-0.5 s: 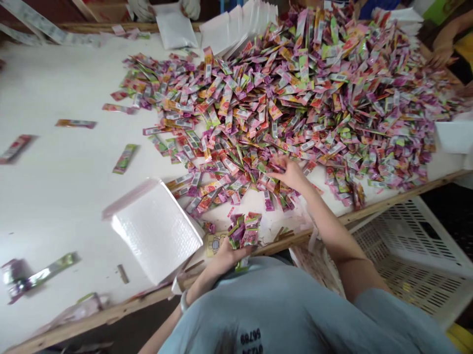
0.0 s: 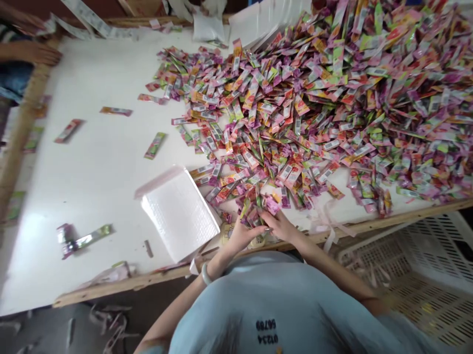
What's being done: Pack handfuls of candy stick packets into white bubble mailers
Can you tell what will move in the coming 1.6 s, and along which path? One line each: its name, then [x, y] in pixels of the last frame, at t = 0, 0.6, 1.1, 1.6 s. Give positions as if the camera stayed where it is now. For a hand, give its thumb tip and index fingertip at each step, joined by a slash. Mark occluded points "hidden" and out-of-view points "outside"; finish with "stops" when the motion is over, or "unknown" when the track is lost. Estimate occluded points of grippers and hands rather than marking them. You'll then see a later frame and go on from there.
left hand: [271, 226]/[263, 206] [254, 215]/[251, 209] [255, 219]/[252, 212] [255, 219]/[251, 212]

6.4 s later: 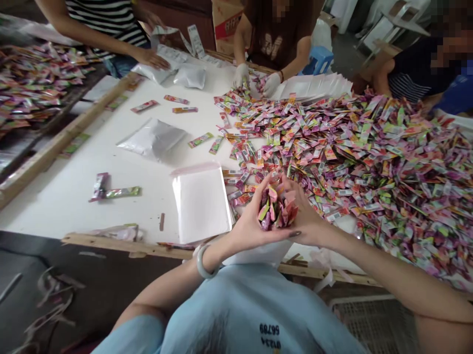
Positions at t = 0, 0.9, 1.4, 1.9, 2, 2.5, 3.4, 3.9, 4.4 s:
bunch of colorful candy stick packets: [274, 206] [257, 215] [252, 224] [263, 233] [267, 238] [270, 218] [258, 204] [256, 211] [249, 206]
white bubble mailer: [257, 253] [269, 246] [263, 250] [293, 244] [298, 245] [277, 241] [255, 238] [263, 233] [256, 232]
left hand: [294, 240]/[272, 175] [263, 231]/[251, 187] [256, 244]/[244, 196] [258, 269]/[261, 208] [259, 275]/[272, 213] [262, 232]/[276, 196] [262, 215]/[262, 178] [251, 247]/[244, 175] [237, 199]/[240, 197]
right hand: [268, 228]/[263, 193] [294, 240]/[278, 228] [283, 248]/[272, 231] [296, 222]/[286, 216] [300, 221]/[289, 212] [286, 234]/[279, 226] [261, 237]/[263, 225] [271, 234]/[279, 217] [270, 207]/[269, 205]

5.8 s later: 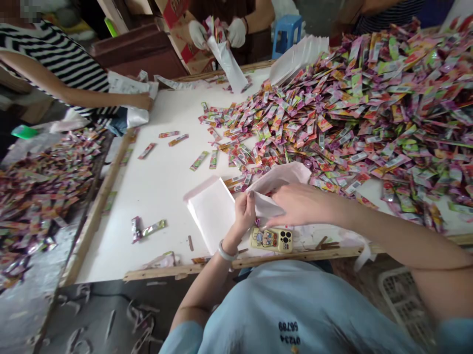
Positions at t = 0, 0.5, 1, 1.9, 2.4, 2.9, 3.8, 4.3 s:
white bubble mailer: [275, 192] [288, 192] [280, 187] [296, 227] [288, 226] [175, 147] [184, 144] [184, 144]
bunch of colorful candy stick packets: hidden hidden hidden hidden hidden hidden [256, 183] [269, 220]
left hand: [251, 193]/[251, 208] [279, 212]/[274, 200] [269, 190]/[269, 193] [267, 205]/[268, 210] unknown
right hand: [264, 223]/[271, 208] [265, 187]/[266, 191] unknown

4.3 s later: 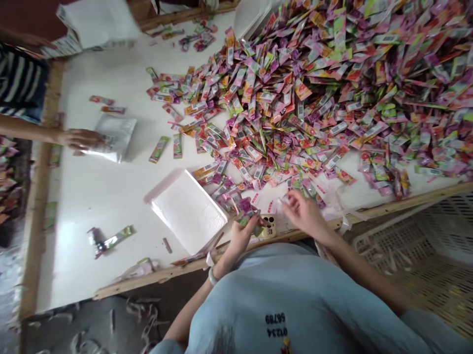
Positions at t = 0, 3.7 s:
bunch of colorful candy stick packets: [248, 213] [278, 214]
left hand: [261, 217]/[262, 224] [186, 203]/[183, 197]
right hand: [277, 208]/[279, 198] [268, 214]/[273, 213]

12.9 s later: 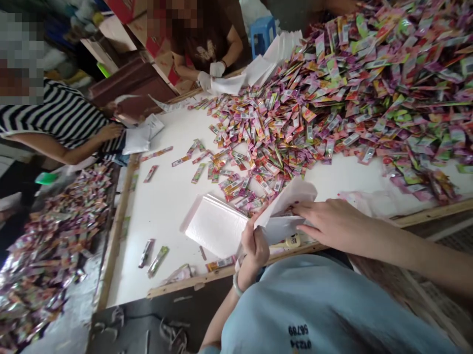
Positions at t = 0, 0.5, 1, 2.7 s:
white bubble mailer: [285, 209] [274, 222] [271, 215] [149, 160]
right hand: [297, 221]/[297, 217] [279, 209]/[299, 164] [278, 196]/[274, 192] [276, 182]/[270, 171]

